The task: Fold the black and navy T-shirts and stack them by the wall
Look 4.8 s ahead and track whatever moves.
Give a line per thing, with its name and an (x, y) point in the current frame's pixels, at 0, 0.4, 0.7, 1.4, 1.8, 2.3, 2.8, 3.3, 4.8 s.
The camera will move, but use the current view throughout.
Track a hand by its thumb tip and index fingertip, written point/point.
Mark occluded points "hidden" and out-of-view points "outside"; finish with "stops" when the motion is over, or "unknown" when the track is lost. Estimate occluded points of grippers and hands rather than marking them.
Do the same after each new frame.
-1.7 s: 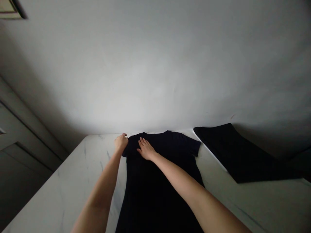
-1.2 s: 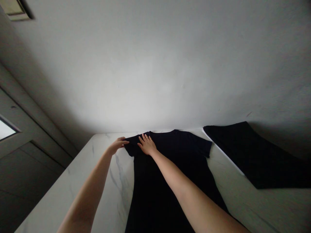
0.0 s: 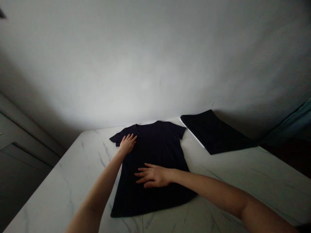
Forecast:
left hand: (135, 142)/(138, 136) (142, 147)/(142, 140) (147, 152)/(146, 143) (124, 190)/(123, 183) (121, 197)/(123, 192) (143, 190)/(151, 181) (148, 232)/(161, 221) (113, 220)/(124, 218) (160, 175)/(162, 166)
right hand: (143, 184)/(136, 181) (152, 146)/(152, 139) (158, 147)/(161, 139) (191, 170)/(189, 167) (205, 176)/(198, 172) (177, 179)/(168, 169) (176, 209)/(162, 203) (150, 189)/(142, 177) (166, 174)/(167, 159)

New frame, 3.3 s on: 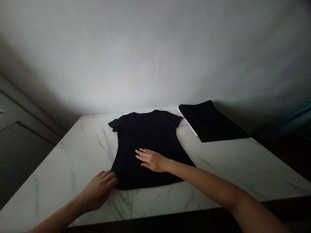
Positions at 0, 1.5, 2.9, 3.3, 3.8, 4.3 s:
left hand: (108, 187)/(117, 186) (151, 155)/(154, 148) (174, 117)/(174, 116) (176, 117)/(176, 117) (173, 126)/(177, 121) (177, 137)/(179, 130)
right hand: (141, 166)/(135, 157) (157, 156)/(160, 143) (165, 162)/(162, 145) (165, 164)/(163, 146) (167, 167)/(167, 150) (187, 172)/(181, 165)

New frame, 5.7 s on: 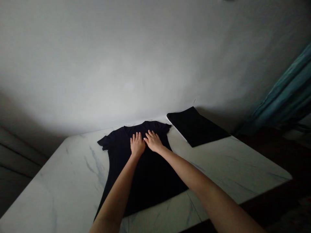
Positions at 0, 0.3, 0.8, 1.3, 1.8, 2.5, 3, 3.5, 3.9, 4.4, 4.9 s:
navy T-shirt: (141, 163) (141, 163) (142, 159) (142, 154) (143, 159) (143, 159) (143, 159) (143, 159) (143, 159) (144, 161) (147, 157)
left hand: (143, 140)/(142, 133) (129, 148)/(127, 141) (120, 130)/(123, 129) (120, 129)/(119, 129) (125, 131)/(125, 127) (135, 148)/(134, 142) (134, 156)/(131, 148) (128, 177)/(124, 164) (119, 200)/(120, 180) (110, 149)/(105, 149) (109, 153)/(104, 149)
right hand: (144, 139)/(145, 134) (144, 147)/(144, 139) (139, 135)/(140, 129) (133, 134)/(134, 129) (134, 133)/(135, 128) (137, 149)/(136, 142) (139, 154)/(141, 146) (151, 165)/(155, 152) (164, 181)/(162, 164) (121, 140)/(119, 141) unknown

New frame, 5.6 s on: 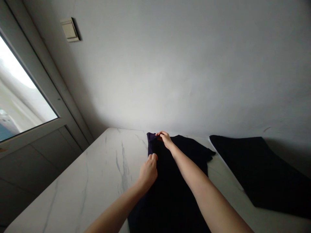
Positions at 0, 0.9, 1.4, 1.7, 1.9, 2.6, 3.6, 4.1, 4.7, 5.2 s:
navy T-shirt: (177, 181) (175, 175) (176, 175) (176, 175) (176, 176) (176, 175) (175, 181) (176, 181) (176, 178) (176, 178)
left hand: (150, 168)/(157, 161) (149, 135)/(151, 134) (153, 133)/(154, 133) (153, 133)/(155, 133) (154, 134)/(156, 134) (157, 140)/(158, 135) (162, 154)/(161, 149) (162, 157)/(166, 156) (163, 160)/(161, 150) (164, 162)/(163, 151)
right hand: (160, 136)/(159, 135) (165, 141)/(164, 142) (165, 143)/(163, 141) (165, 144)/(161, 142) stops

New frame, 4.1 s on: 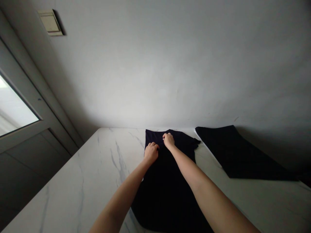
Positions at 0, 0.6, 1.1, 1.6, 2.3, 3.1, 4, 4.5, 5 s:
left hand: (156, 151)/(159, 149) (157, 153)/(155, 144) (158, 155)/(156, 145) (158, 156)/(155, 148) (147, 194)/(148, 188) (149, 217)/(154, 208) (141, 232)/(148, 230) (151, 150)/(155, 144) (155, 148)/(154, 140)
right hand: (164, 138)/(162, 137) (143, 139)/(144, 133) (141, 138)/(144, 131) (159, 141)/(158, 136) (154, 179)/(148, 181) (159, 215)/(155, 211) outside/(159, 229) (141, 185)/(146, 166) outside/(138, 204)

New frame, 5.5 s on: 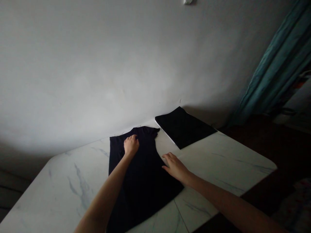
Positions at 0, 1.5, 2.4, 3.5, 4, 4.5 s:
left hand: (137, 140)/(137, 137) (134, 134)/(132, 132) (134, 141)/(131, 134) (138, 153)/(143, 151) (143, 155)/(145, 155) (143, 155)/(143, 154)
right hand: (164, 166)/(161, 158) (158, 196)/(148, 184) (166, 200)/(159, 196) (145, 145)/(140, 143) (144, 146)/(141, 143) (144, 148)/(141, 143)

